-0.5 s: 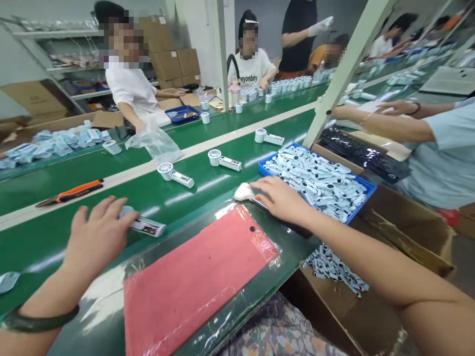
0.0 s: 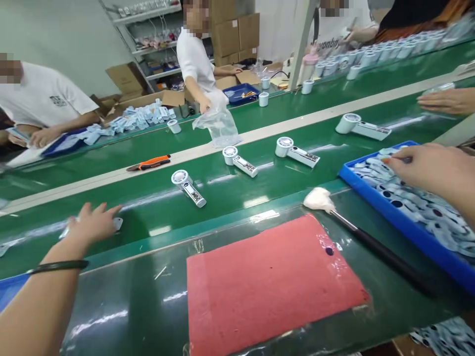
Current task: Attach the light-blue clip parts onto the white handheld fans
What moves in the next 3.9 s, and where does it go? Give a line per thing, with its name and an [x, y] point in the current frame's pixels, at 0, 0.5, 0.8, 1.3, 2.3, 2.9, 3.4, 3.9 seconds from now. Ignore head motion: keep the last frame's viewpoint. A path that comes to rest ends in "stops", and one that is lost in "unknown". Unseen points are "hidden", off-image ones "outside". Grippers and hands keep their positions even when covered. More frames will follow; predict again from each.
white handheld fan: [117, 251] [140, 231] [280, 304] [258, 317] [270, 322] [246, 278] [177, 186] [181, 189]
light-blue clip part with black oval: hidden [300, 248] [293, 252] [261, 287] [269, 304] [250, 275] [183, 192] [188, 195]

